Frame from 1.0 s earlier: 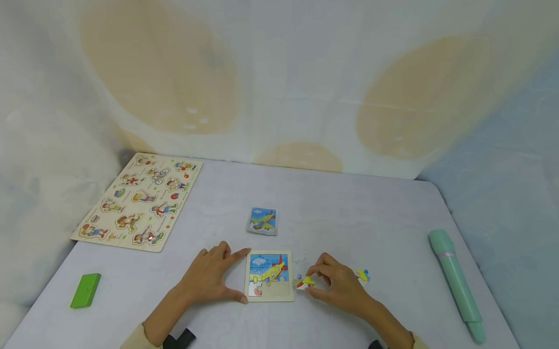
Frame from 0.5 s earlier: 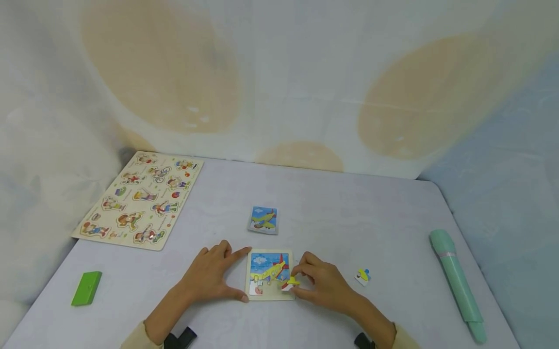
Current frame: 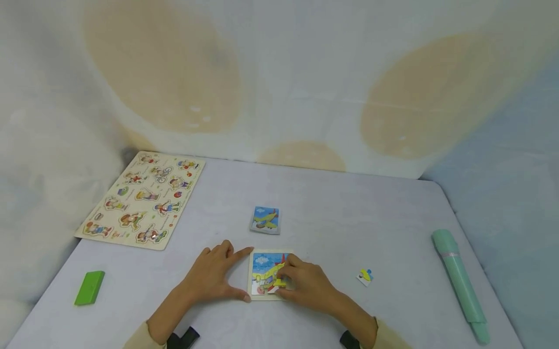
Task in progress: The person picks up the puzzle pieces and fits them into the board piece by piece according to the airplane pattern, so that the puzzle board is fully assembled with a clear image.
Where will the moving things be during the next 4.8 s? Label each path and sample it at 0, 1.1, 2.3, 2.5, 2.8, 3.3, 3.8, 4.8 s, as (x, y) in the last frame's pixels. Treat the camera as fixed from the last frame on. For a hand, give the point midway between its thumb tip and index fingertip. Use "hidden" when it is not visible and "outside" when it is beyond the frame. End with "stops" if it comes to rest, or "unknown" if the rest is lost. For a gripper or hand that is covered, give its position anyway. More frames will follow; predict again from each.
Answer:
right hand: (277, 286) (272, 290) (297, 291) (314, 286) (336, 285) (357, 280) (367, 281) (367, 278)

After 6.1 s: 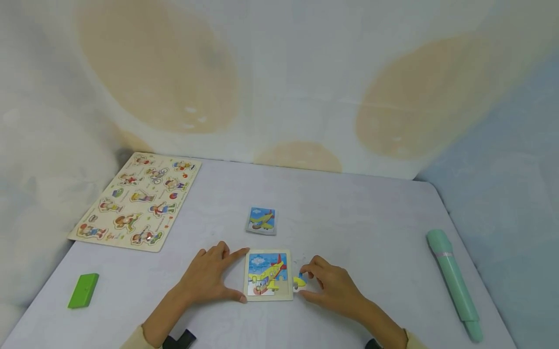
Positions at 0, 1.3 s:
yellow and blue jigsaw piece: (300, 282) (281, 286)
right hand: (301, 284) (281, 287)

